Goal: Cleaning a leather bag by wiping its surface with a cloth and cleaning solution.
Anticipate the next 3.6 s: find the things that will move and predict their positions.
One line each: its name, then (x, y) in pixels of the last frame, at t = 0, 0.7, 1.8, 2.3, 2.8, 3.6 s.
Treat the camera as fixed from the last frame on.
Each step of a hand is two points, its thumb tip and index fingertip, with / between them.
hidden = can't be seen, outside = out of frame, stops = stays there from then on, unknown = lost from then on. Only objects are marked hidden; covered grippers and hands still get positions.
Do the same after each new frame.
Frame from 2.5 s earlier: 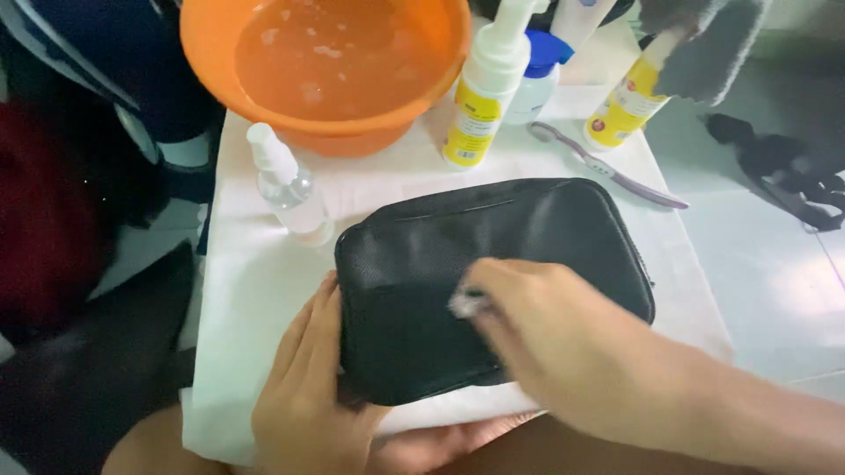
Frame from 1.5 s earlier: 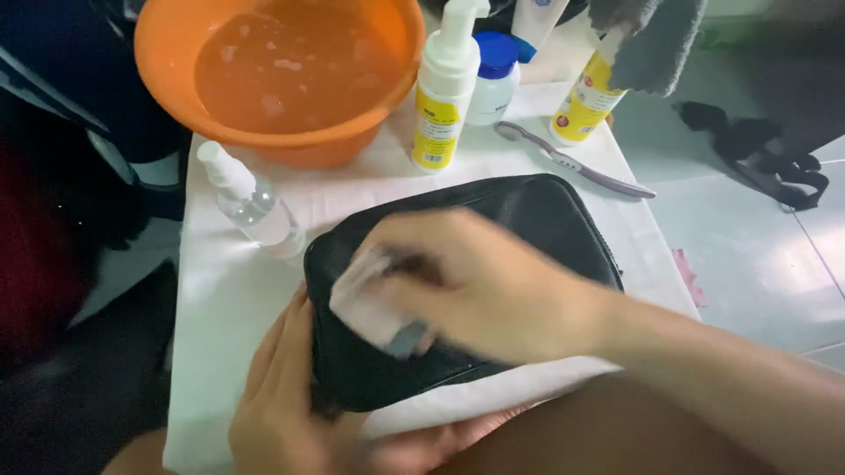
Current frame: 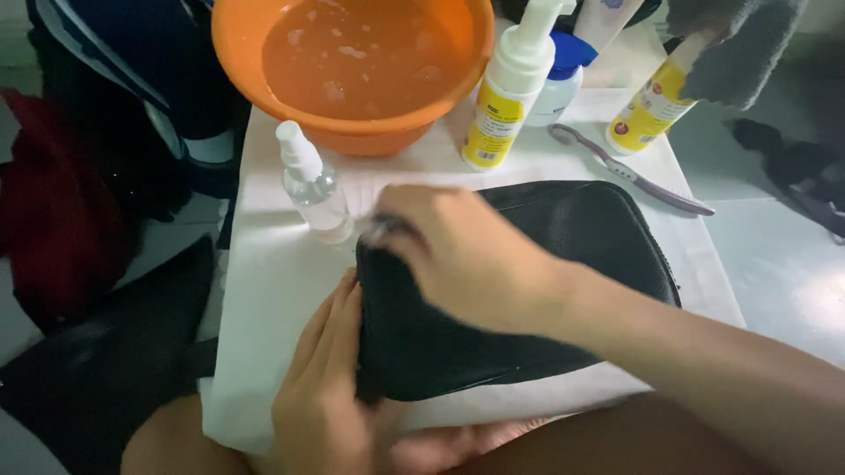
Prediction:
small pink and grey cleaning cloth: (382, 231) (478, 372) (606, 187) (390, 272) (452, 231) (536, 333)
right hand: (395, 246)/(379, 241) (537, 387)/(490, 411) (596, 184)/(603, 194) (408, 280)/(382, 276) (473, 238)/(442, 230) (555, 319)/(522, 337)

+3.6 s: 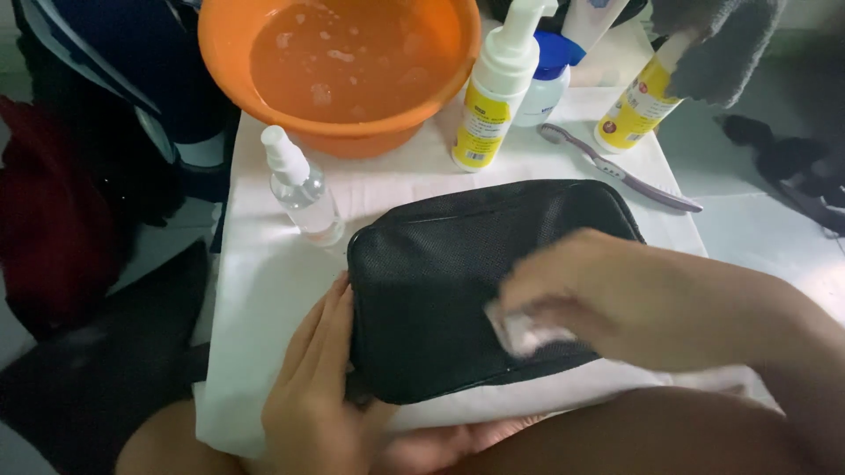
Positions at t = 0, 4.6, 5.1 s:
small pink and grey cleaning cloth: (526, 330) (616, 257) (616, 257)

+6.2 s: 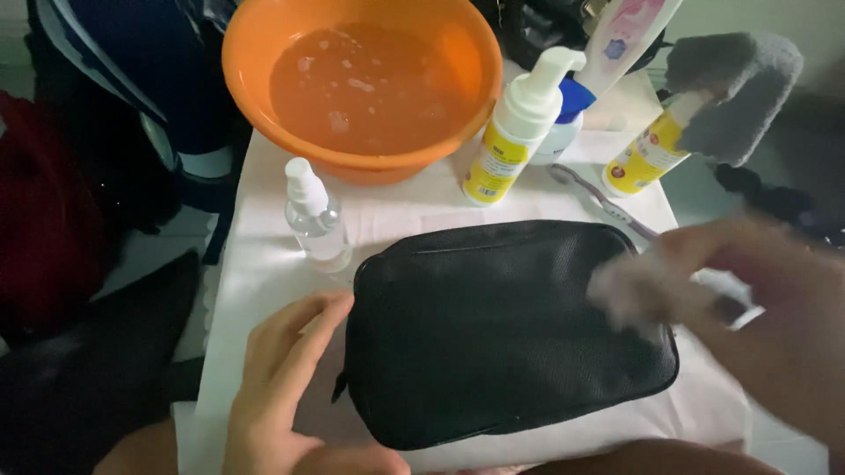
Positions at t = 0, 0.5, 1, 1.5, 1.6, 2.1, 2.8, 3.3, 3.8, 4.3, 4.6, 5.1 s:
small pink and grey cleaning cloth: (647, 292) (456, 347) (472, 303) (441, 242) (394, 292) (424, 242) (423, 295) (488, 245) (511, 336) (522, 391) (507, 244) (533, 306)
left hand: (422, 452)/(355, 305) (441, 458)/(375, 284) (410, 426)/(358, 291) (333, 394)/(310, 341) (374, 389)/(331, 310) (382, 394)/(360, 291) (391, 402)/(358, 287) (402, 406)/(366, 285) (401, 408)/(357, 287) (400, 410)/(354, 290) (396, 415)/(360, 290) (404, 412)/(362, 289)
right hand: (667, 291)/(685, 284) (469, 370)/(451, 356) (496, 331)/(462, 319) (455, 277)/(433, 255) (416, 311)/(393, 299) (444, 274)/(417, 253) (459, 303)/(430, 301) (522, 276)/(492, 271) (537, 325)/(507, 337) (544, 401)/(529, 424) (543, 276)/(510, 260) (575, 296)/(536, 287)

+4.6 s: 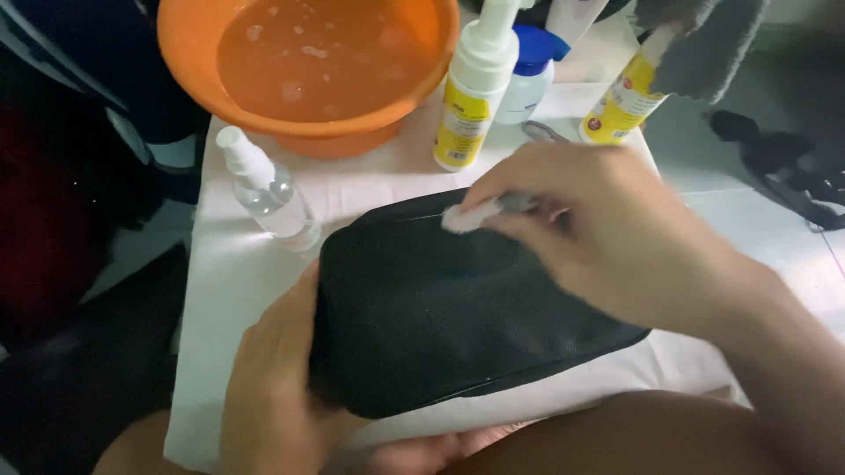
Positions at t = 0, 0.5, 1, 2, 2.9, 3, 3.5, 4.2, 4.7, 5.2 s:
small pink and grey cleaning cloth: (483, 212) (513, 274) (547, 350) (556, 288) (587, 289) (649, 268) (440, 360) (431, 358) (474, 280) (593, 185)
right hand: (509, 240)/(474, 226) (540, 258)/(499, 252) (568, 333)/(533, 349) (588, 285)/(556, 299) (602, 285)/(576, 253) (649, 278)/(635, 232) (465, 379)/(440, 377) (453, 356)/(429, 348) (490, 301)/(467, 283) (559, 208)/(567, 194)

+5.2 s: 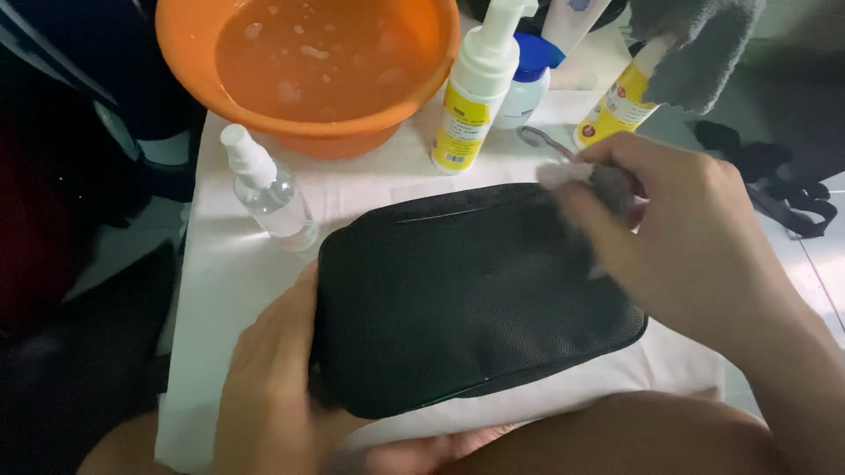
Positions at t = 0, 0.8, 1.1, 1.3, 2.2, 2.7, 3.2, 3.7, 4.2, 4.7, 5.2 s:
small pink and grey cleaning cloth: (590, 186) (507, 240) (405, 336) (568, 205) (406, 293) (458, 191) (403, 271) (391, 399) (343, 334) (347, 227) (448, 296)
left hand: (365, 385)/(324, 269) (380, 396)/(322, 267) (392, 385)/(329, 269) (386, 392)/(318, 267) (383, 389)/(311, 268) (385, 388)/(316, 264) (389, 382)/(332, 266) (377, 367)/(316, 266) (355, 358)/(319, 274) (371, 383)/(320, 273) (388, 385)/(318, 273)
right hand: (557, 208)/(564, 195) (519, 258)/(497, 247) (434, 343)/(407, 338) (567, 222)/(559, 193) (418, 315)/(395, 300) (456, 220)/(440, 194) (420, 270)/(401, 245) (416, 402)/(389, 406) (374, 344)/(348, 350) (399, 240)/(350, 233) (477, 283)/(424, 280)

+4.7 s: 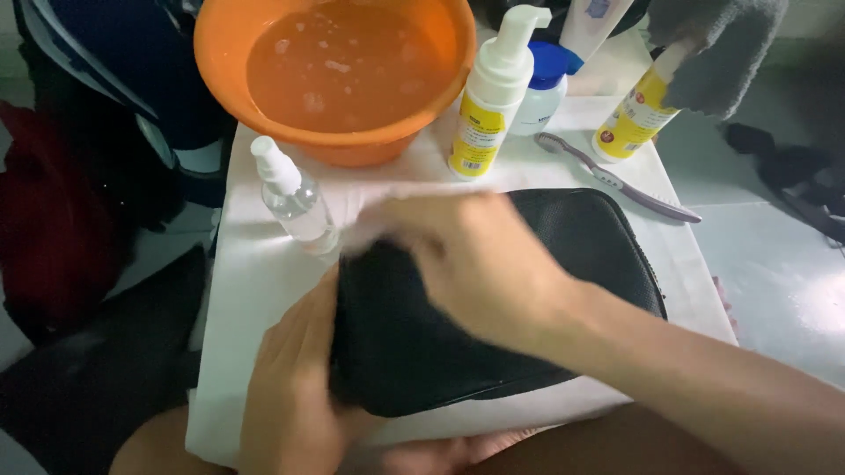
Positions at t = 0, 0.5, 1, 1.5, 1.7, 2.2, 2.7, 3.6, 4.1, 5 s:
small pink and grey cleaning cloth: (364, 235) (459, 301) (445, 372) (432, 345) (565, 319) (539, 327) (493, 343) (638, 232) (491, 323) (592, 203)
left hand: (386, 386)/(338, 278) (403, 389)/(336, 279) (406, 397)/(347, 266) (399, 393)/(338, 269) (403, 403)/(334, 278) (401, 403)/(337, 278) (395, 404)/(335, 274) (412, 400)/(344, 278) (392, 397)/(343, 277) (391, 398)/(345, 283)
right hand: (413, 247)/(367, 240) (488, 289)/(437, 286) (479, 466)/outside (492, 424)/(462, 453) (579, 368)/(577, 361) (563, 360)/(589, 408) (606, 383)/(518, 401) (707, 254)/(642, 223) (524, 311)/(473, 319) (566, 217)/(578, 183)

